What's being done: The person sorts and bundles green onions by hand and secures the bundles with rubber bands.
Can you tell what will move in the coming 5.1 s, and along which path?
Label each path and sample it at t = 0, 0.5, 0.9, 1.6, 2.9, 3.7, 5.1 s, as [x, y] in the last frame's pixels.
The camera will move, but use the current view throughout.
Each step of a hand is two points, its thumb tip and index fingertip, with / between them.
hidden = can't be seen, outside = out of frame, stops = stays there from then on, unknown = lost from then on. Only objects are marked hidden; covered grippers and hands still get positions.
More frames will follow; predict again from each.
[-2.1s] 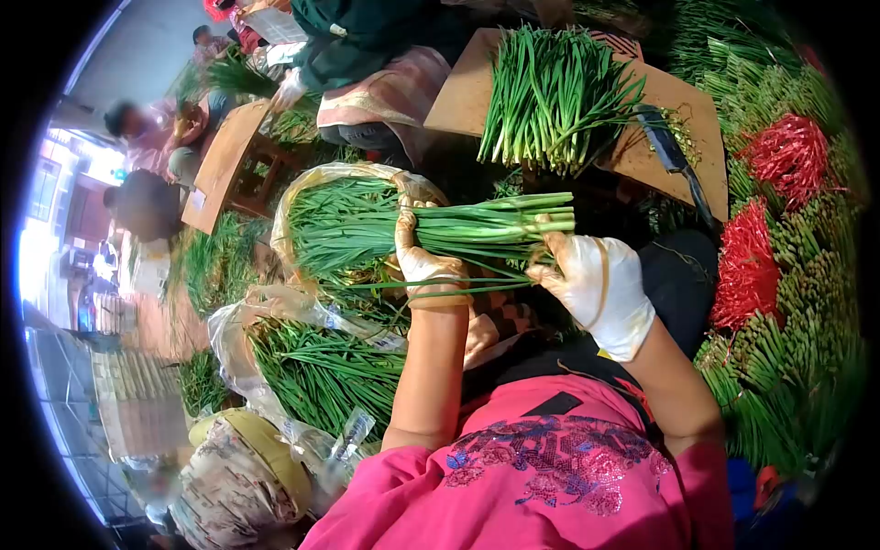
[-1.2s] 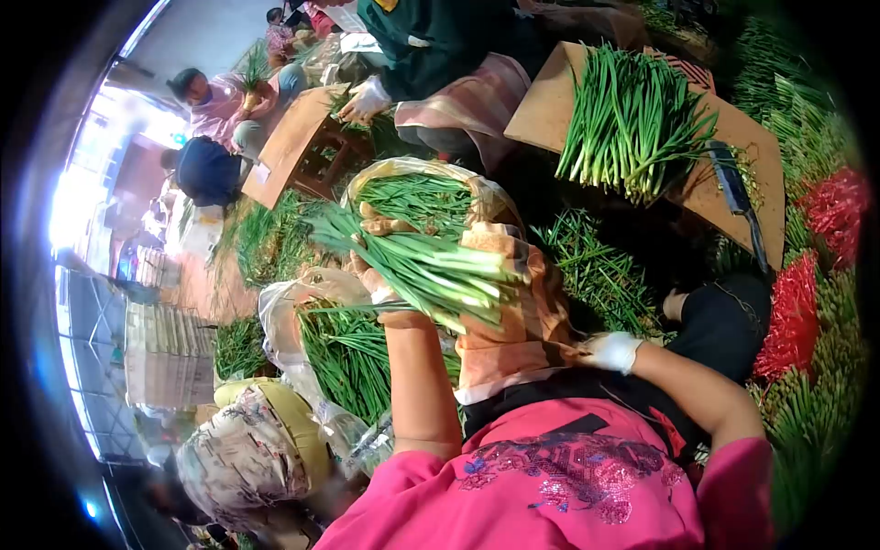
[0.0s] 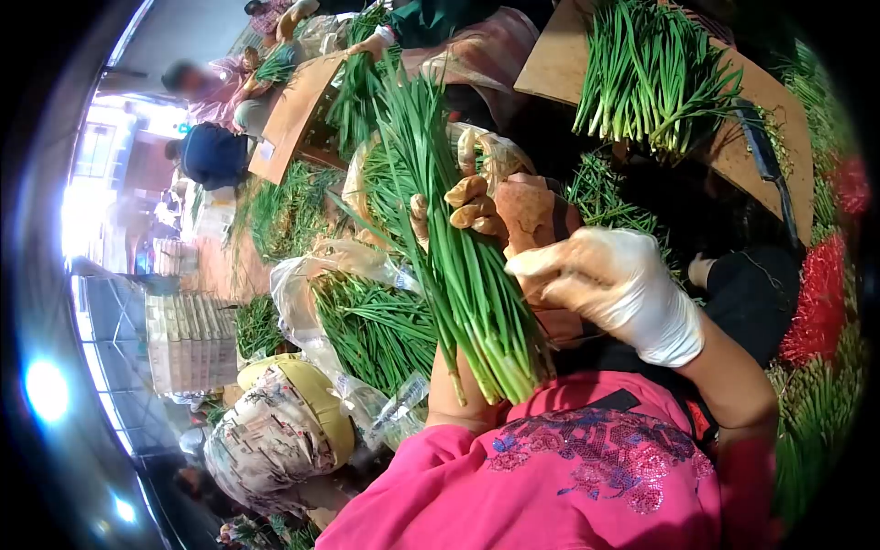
small bunch of green onions: [454, 247] [461, 237] [462, 245] [448, 264] [409, 229] [773, 175] [661, 62]
left hand: [418, 199]/[466, 150] [442, 204]/[475, 181] [451, 210]/[485, 188] [434, 211]/[470, 177] [387, 215]/[410, 163] [743, 132]/[725, 96] [662, 87]/[634, 53]
right hand: [548, 283]/[535, 263] [532, 313]/[537, 309] [636, 137]/[631, 139] [537, 341]/[515, 286] [599, 285]/[591, 245] [711, 260]/[709, 252] [696, 131]/[671, 140]

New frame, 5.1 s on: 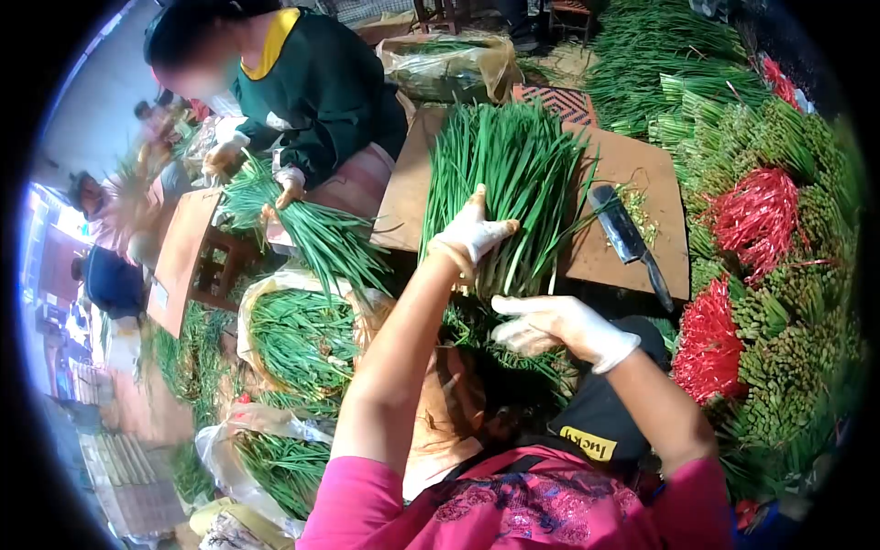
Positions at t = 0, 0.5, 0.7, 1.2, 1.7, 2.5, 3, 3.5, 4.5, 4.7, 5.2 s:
red plastic tie strip: hidden hidden hidden hidden hidden hidden hidden [672, 264] [571, 313] [554, 301] [505, 266]
left hand: [507, 222]/[480, 186] [490, 204]/[453, 189] [505, 215]/[466, 192] [545, 239]/[546, 227] [543, 275]/[553, 261] [578, 244]/[585, 233] [708, 174]/[709, 188] [613, 266]/[607, 265] [516, 335]/[511, 334] [458, 293]/[455, 294] [428, 236]/[432, 233]
right hand: [532, 300]/[510, 306] [536, 210]/[538, 221] [513, 209]/[528, 228] [547, 206]/[543, 223] [543, 199]/[542, 202] [746, 207]/[746, 203] [756, 211]/[755, 201] [745, 218]/[743, 214] [620, 288]/[622, 297] [574, 265]/[584, 262] [567, 240]/[573, 241]

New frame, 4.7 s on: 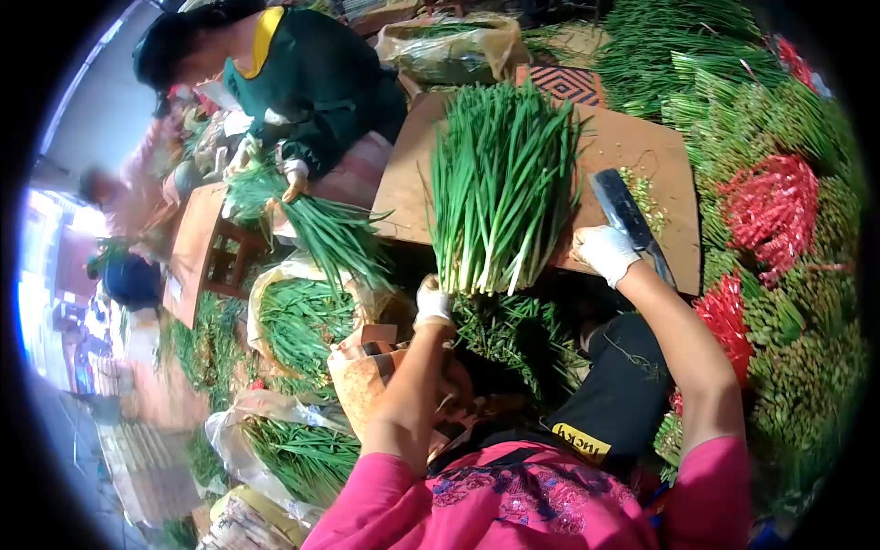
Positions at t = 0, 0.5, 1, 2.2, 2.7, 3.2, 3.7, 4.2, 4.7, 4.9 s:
large bundle of green onions: [502, 186] [502, 186] [502, 186] [495, 180] [497, 182] [500, 184] [500, 184] [500, 184] [485, 167] [479, 167]
red plastic tie strip: [550, 293] [498, 256] [443, 219] hidden hidden hidden hidden hidden hidden [433, 204]
left hand: [456, 282]/[452, 283] [421, 225]/[425, 222] [432, 213]/[429, 214] [440, 197]/[439, 207] [427, 192]/[439, 208] [443, 218]/[443, 208] [438, 222]/[435, 210] [436, 211]/[434, 201] [441, 214]/[433, 200] [444, 209]/[436, 200]
right hand: [573, 255]/[583, 252] [566, 228]/[573, 228] [462, 243]/[470, 238] [455, 224]/[454, 224] [467, 264]/[474, 263] [478, 179]/[472, 176] [580, 234]/[576, 220] [550, 224]/[545, 214] [447, 213]/[446, 207] [432, 209]/[425, 201]

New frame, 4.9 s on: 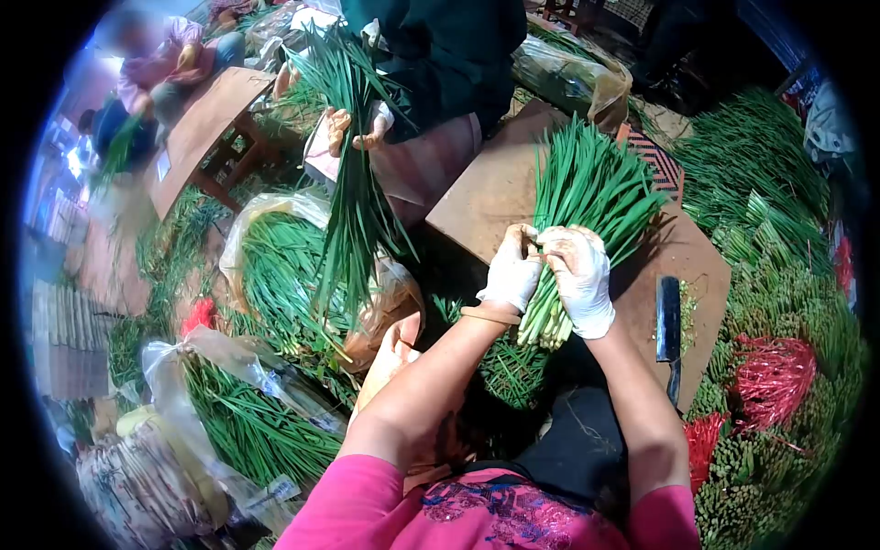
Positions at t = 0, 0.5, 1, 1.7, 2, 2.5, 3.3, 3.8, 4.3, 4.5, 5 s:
red plastic tie strip: [538, 243] [516, 240] [511, 243] [512, 252] [512, 251] [515, 250] [522, 250] [523, 251] [523, 253] [521, 253] [513, 249]
left hand: [535, 247]/[531, 234] [509, 249]/[503, 234] [510, 249]/[502, 238] [506, 250]/[496, 243] [511, 252]/[500, 243] [514, 255]/[506, 234] [512, 255]/[508, 236] [507, 252]/[508, 240] [508, 255]/[508, 237] [510, 259]/[511, 241] [506, 243]/[500, 239]
right hand: [547, 256]/[548, 247] [525, 247]/[532, 242] [513, 249]/[521, 245] [520, 248]/[524, 246] [519, 248]/[524, 248] [518, 248]/[525, 248] [522, 249]/[528, 245] [522, 253]/[530, 245] [525, 250]/[529, 245] [524, 250]/[528, 245] [515, 249]/[519, 245]

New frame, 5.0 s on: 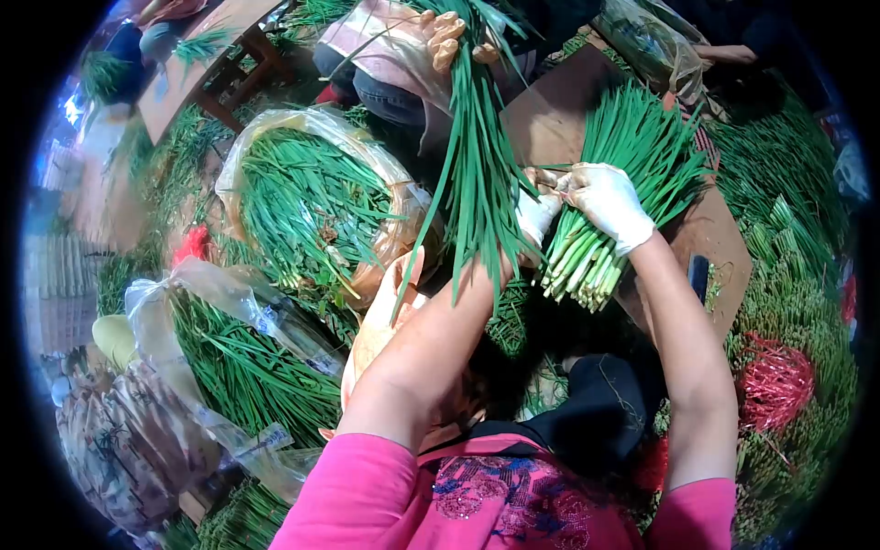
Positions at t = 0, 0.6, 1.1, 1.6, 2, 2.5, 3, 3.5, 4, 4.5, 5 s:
large bundle of green onions: [623, 186] [620, 189] [622, 186] [632, 195] [654, 202] [648, 207] [642, 202] [670, 203] [675, 206] [687, 212] [688, 213]
red plastic tie strip: [565, 192] [561, 201] [562, 203] [606, 216] [617, 235] [621, 232] [615, 224] [660, 237] [623, 212] [639, 225] [641, 209]
left hand: [558, 184]/[551, 179] [560, 197]/[561, 189] [568, 199]/[567, 184] [580, 205]/[575, 183] [588, 211]/[590, 189] [590, 209]/[595, 190] [582, 205]/[587, 181] [644, 218]/[656, 199] [628, 173]/[634, 173] [653, 190]/[657, 181] [658, 202]/[674, 154]
right hand: [569, 193]/[572, 190] [574, 196]/[574, 195] [565, 195]/[573, 195] [631, 211]/[629, 195] [609, 304]/[612, 299] [594, 316]/[598, 312] [766, 513]/[776, 493] [634, 266]/[622, 244] [630, 237]/[653, 194] [638, 242]/[671, 199] [646, 206]/[639, 206]

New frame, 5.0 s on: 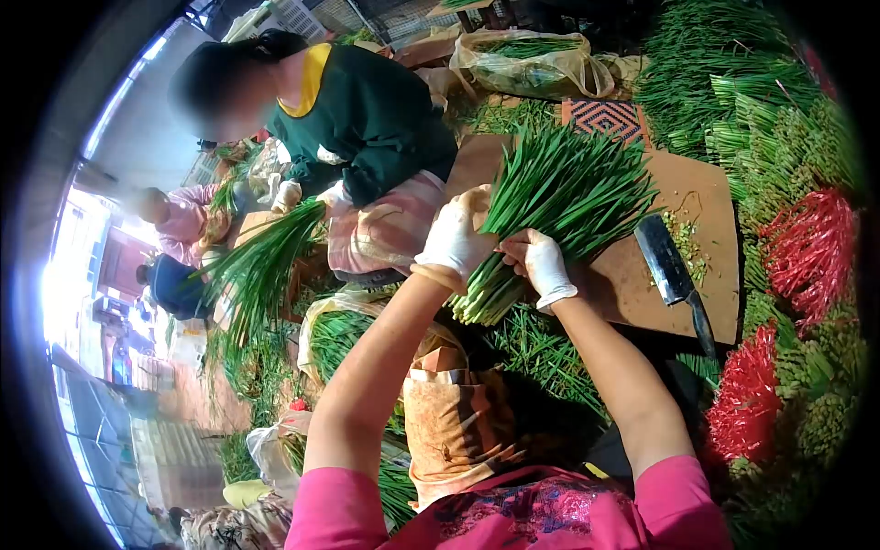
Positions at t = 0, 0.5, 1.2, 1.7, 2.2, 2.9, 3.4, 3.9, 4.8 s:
large bundle of green onions: [543, 217] [572, 233] [574, 281] [512, 211] [530, 189] [550, 237] [554, 239] [512, 238] [517, 213]
red plastic tie strip: [498, 249] [558, 286] [540, 374] hidden hidden [541, 284] [558, 275] [522, 285] hidden
left hand: [500, 237]/[486, 197] [562, 269]/[521, 218] [555, 338]/[540, 250] [521, 260]/[478, 166] [527, 261]/[479, 168] [473, 280]/[475, 268] [526, 261]/[526, 259] [488, 307]/[483, 286] [499, 285]/[471, 214]
right hand: [507, 242]/[504, 245] [577, 316]/[579, 314] [613, 319]/[608, 311] [588, 254]/[585, 251] [602, 229]/[601, 226] [583, 300]/[587, 301] [591, 293]/[592, 306] [546, 284]/[545, 284] [483, 248]/[482, 247]

